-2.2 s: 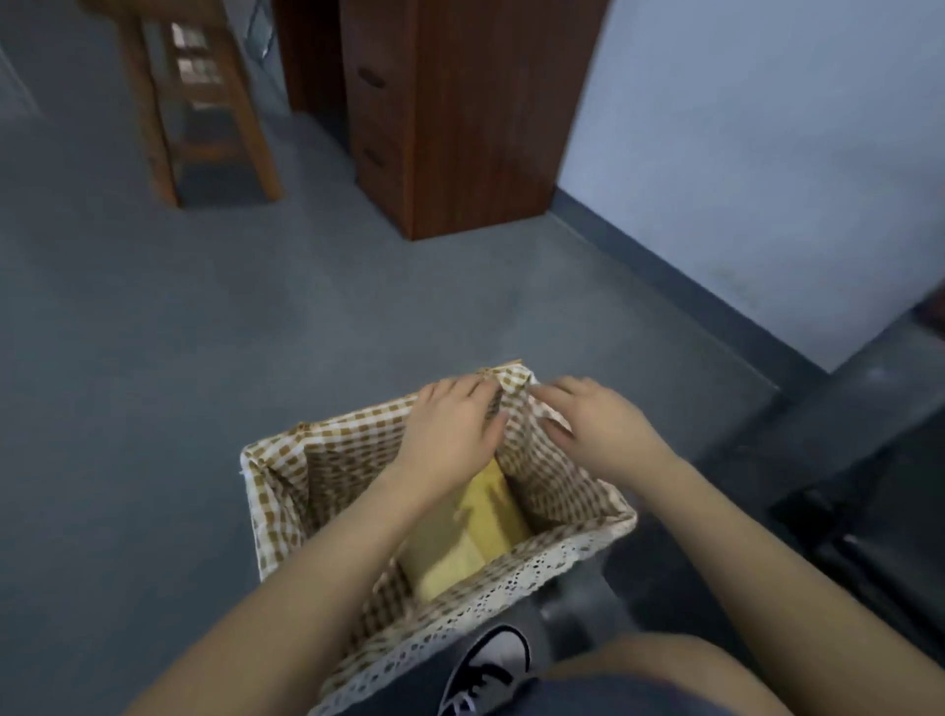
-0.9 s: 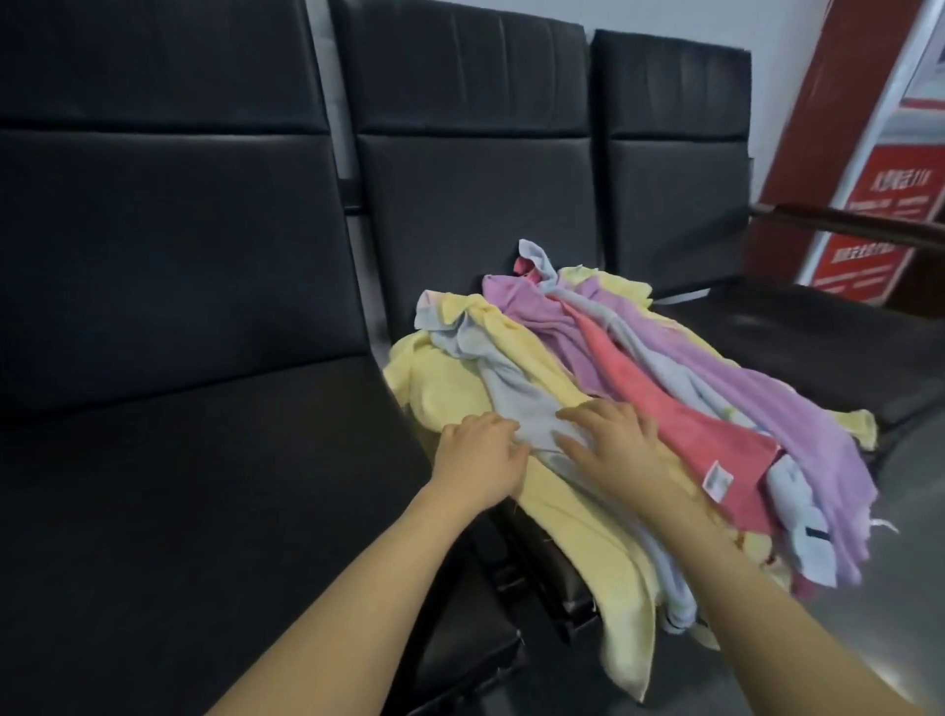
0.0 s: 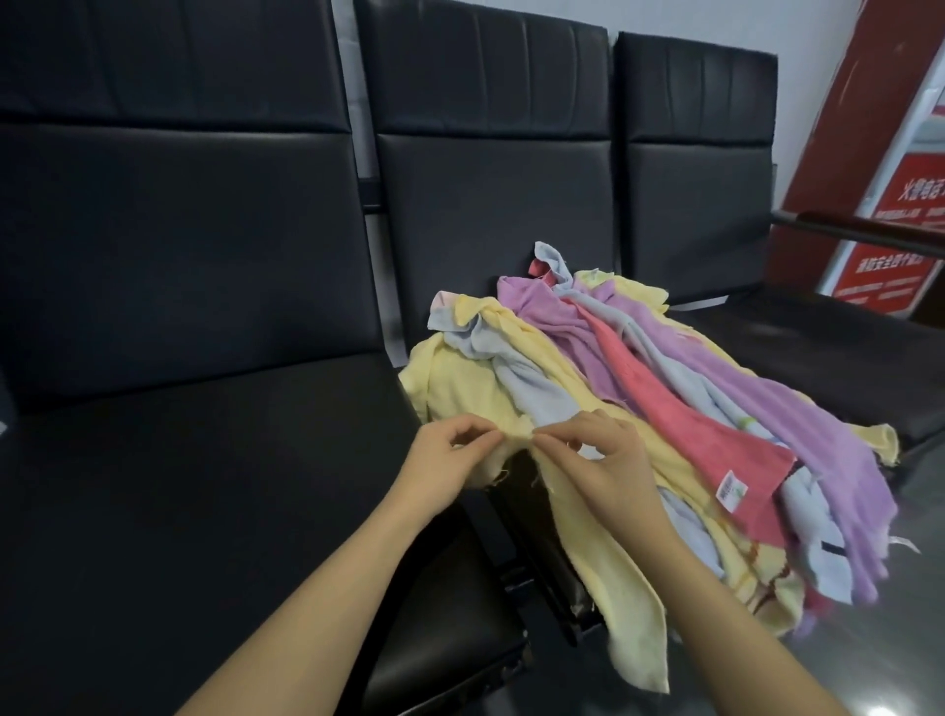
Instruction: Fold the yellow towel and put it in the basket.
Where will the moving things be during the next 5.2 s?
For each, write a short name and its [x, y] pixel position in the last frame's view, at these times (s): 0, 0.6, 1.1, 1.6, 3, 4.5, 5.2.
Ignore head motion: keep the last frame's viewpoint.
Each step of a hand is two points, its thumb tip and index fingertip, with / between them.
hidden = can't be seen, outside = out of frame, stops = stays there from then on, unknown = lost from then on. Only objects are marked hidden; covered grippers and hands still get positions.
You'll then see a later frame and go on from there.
yellow towel: [539, 465] [503, 496] [522, 473] [607, 363] [254, 613] [15, 710] [129, 686]
left hand: [502, 432]/[509, 435] [460, 463]/[445, 463] [464, 428]/[458, 431] [542, 257]/[543, 265] [56, 464]/[68, 447] outside [151, 504]/[112, 493]
right hand: [536, 434]/[532, 440] [506, 462]/[500, 439] [529, 418]/[529, 423] [634, 273]/[615, 278] [162, 513]/[156, 487] [95, 499]/[72, 492] [253, 539]/[252, 505]

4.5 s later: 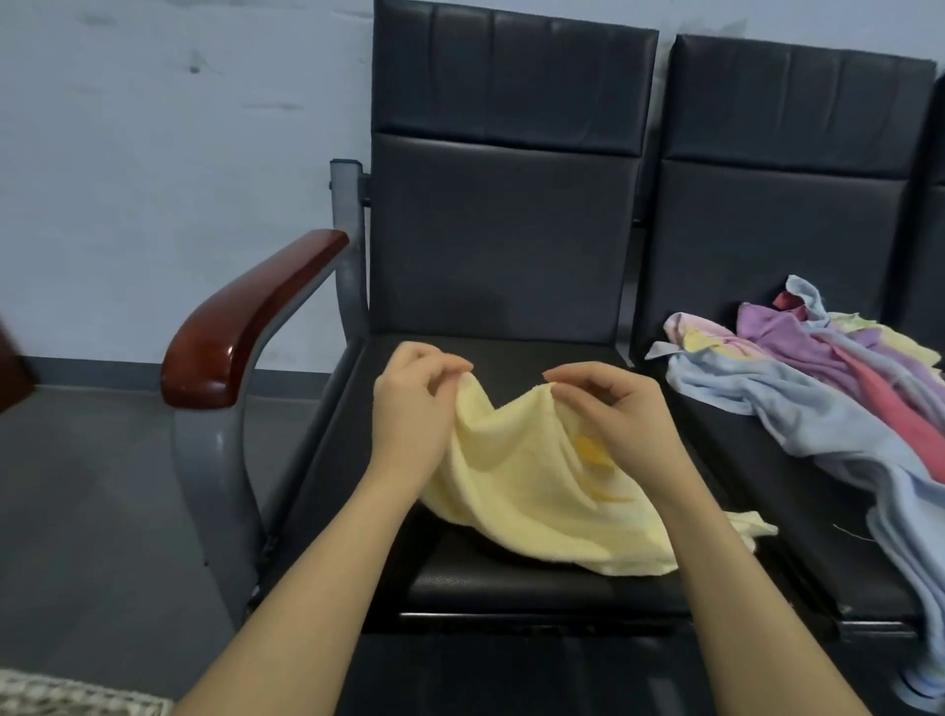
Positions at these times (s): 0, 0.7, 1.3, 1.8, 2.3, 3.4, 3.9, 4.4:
yellow towel: [539, 487] [575, 504] [571, 507] [557, 510] [534, 505] [524, 508] [550, 482] [554, 419]
left hand: [451, 372]/[472, 365] [561, 404]/[570, 387] [534, 420]/[535, 403] [538, 422]/[539, 401] [443, 401]/[450, 403] [447, 419]/[441, 430] [429, 366]/[446, 348] [412, 198]/[410, 129]
right hand: [555, 389]/[546, 380] [600, 451]/[598, 428] [613, 421]/[613, 417] [583, 427]/[568, 412] [571, 431]/[553, 393] [535, 403]/[529, 405] [590, 388]/[588, 363] [705, 183]/[702, 143]

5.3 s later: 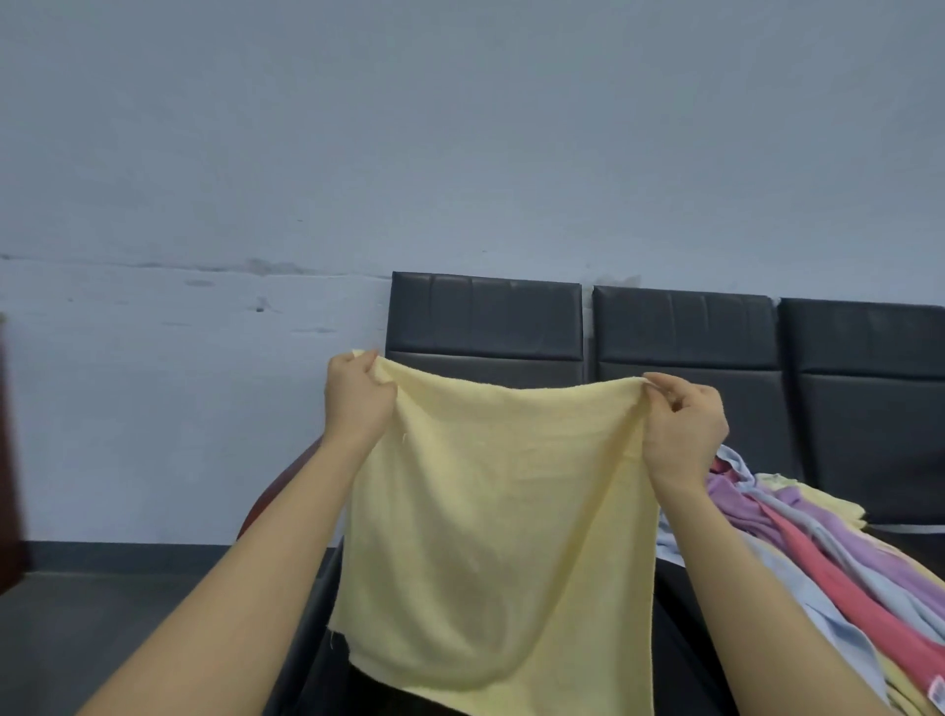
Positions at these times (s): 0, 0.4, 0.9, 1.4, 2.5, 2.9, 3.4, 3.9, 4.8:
yellow towel: [505, 539] [519, 537] [513, 561] [509, 564] [517, 625] [513, 634] [505, 655] [507, 634] [522, 653]
left hand: [378, 381]/[368, 344] [378, 376]/[380, 390] [380, 406]/[371, 423] [392, 428]/[398, 436] [405, 581]/[403, 592] [441, 547]/[435, 543] [427, 533]/[416, 531] [426, 521]/[429, 525] [430, 539]/[425, 531]
right hand: [655, 387]/[644, 375] [677, 386]/[672, 371] [671, 432]/[659, 429] [632, 445]/[628, 446] [631, 591]/[628, 592] [587, 553]/[584, 558] [583, 549]/[587, 552] [593, 530]/[587, 527] [602, 560]/[600, 552]

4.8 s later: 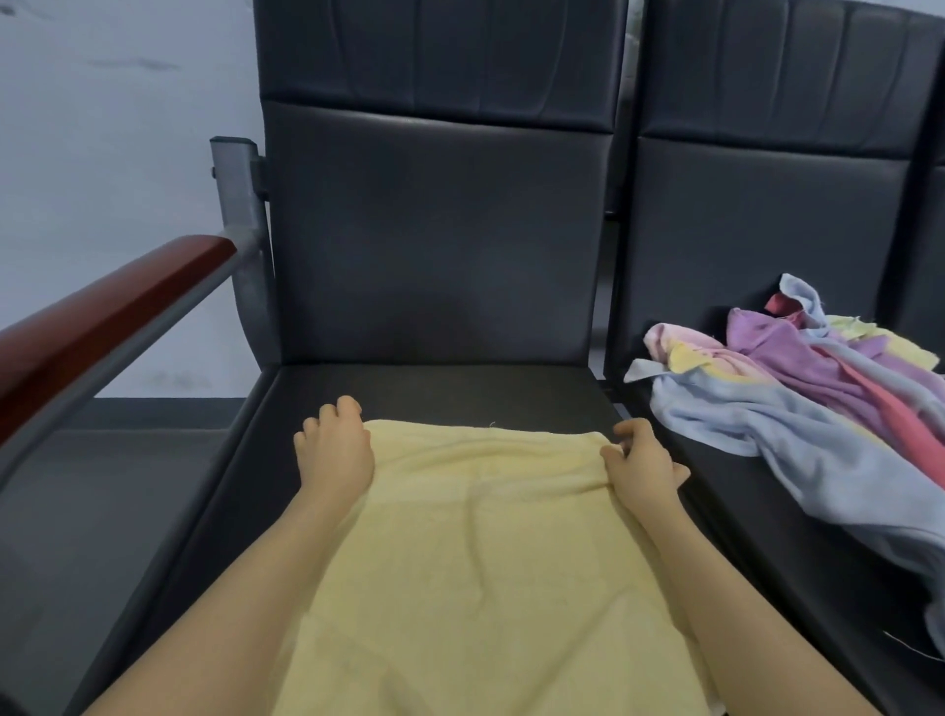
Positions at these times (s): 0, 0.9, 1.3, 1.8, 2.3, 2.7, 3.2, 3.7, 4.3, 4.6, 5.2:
yellow towel: [492, 568] [471, 575] [440, 586] [453, 639] [449, 642] [463, 520] [483, 278] [483, 553] [477, 567] [479, 547] [472, 545]
left hand: [357, 423]/[351, 410] [195, 342]/[225, 342] outside/[4, 230] outside unknown
right hand: [614, 447]/[611, 435] [700, 361]/[721, 338] [930, 226]/outside outside outside [835, 214]/[812, 236] [797, 134]/[792, 138] [788, 457]/[782, 463] [663, 480]/[657, 479] [643, 466]/[638, 470] [607, 471]/[601, 461]

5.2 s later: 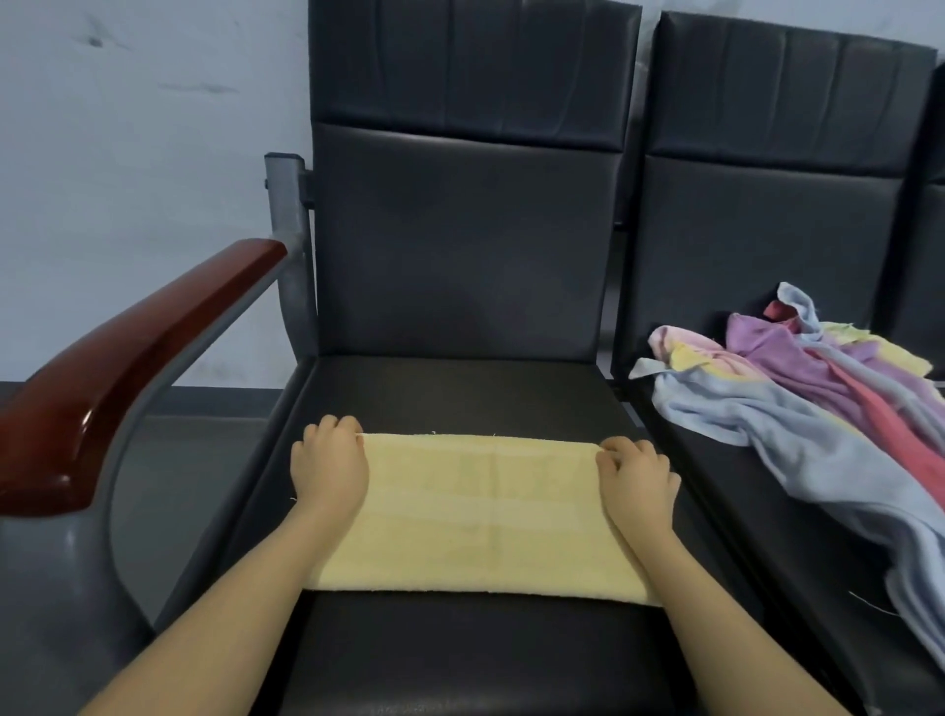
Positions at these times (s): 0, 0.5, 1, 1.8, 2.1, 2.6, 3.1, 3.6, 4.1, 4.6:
yellow towel: [487, 517] [481, 542] [473, 526] [477, 547] [477, 547] [477, 547] [469, 549] [443, 552] [512, 552] [503, 550]
left hand: [347, 431]/[354, 427] [323, 455]/[337, 453] [314, 436]/[321, 419] [387, 514]/[371, 474] [368, 537]/[352, 490] [306, 526]/[320, 482] [302, 510]/[309, 475] [391, 465]/[405, 434] [548, 455]/[554, 438] [486, 501]/[478, 492]
right hand: [609, 451]/[604, 444] [625, 491]/[619, 484] [615, 434]/[605, 434] [491, 524]/[493, 478] [493, 550]/[495, 499] [451, 569]/[445, 517] [435, 561]/[432, 509] [459, 529]/[452, 502] [588, 509]/[575, 491] [555, 497]/[568, 466]

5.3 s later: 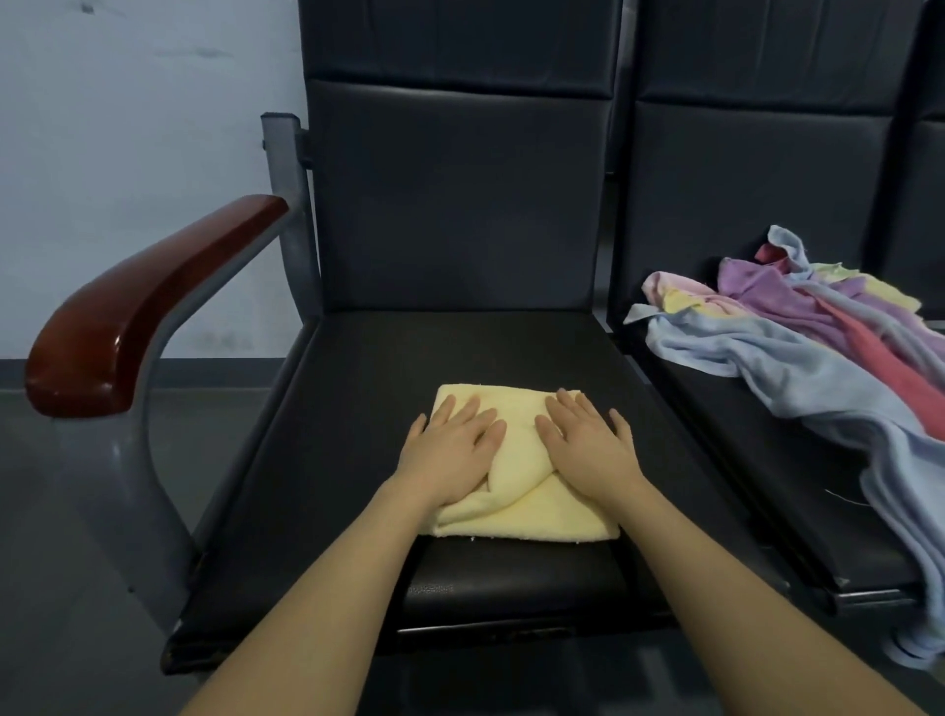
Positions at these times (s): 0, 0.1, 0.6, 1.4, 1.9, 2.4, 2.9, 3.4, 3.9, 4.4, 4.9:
yellow towel: [520, 465] [518, 461] [503, 448] [510, 442] [513, 439] [519, 439] [537, 449] [524, 434] [534, 446] [511, 488] [507, 484]
left hand: [498, 422]/[498, 405] [494, 414]/[501, 407] [485, 506]/[481, 471] [470, 548]/[470, 528] [458, 527]/[461, 486] [457, 489]/[461, 473] [474, 415]/[466, 410] [465, 380]/[452, 370] [501, 416]/[500, 392] [449, 452]/[460, 440] [448, 451]/[440, 427]
right hand: [542, 414]/[545, 394] [544, 410]/[541, 400] [504, 432]/[493, 402] [561, 539]/[561, 517] [579, 510]/[573, 501] [601, 519]/[606, 511] [615, 442]/[619, 422] [589, 406]/[586, 391] [579, 407]/[561, 403] [575, 446]/[555, 442] [563, 460]/[560, 419]

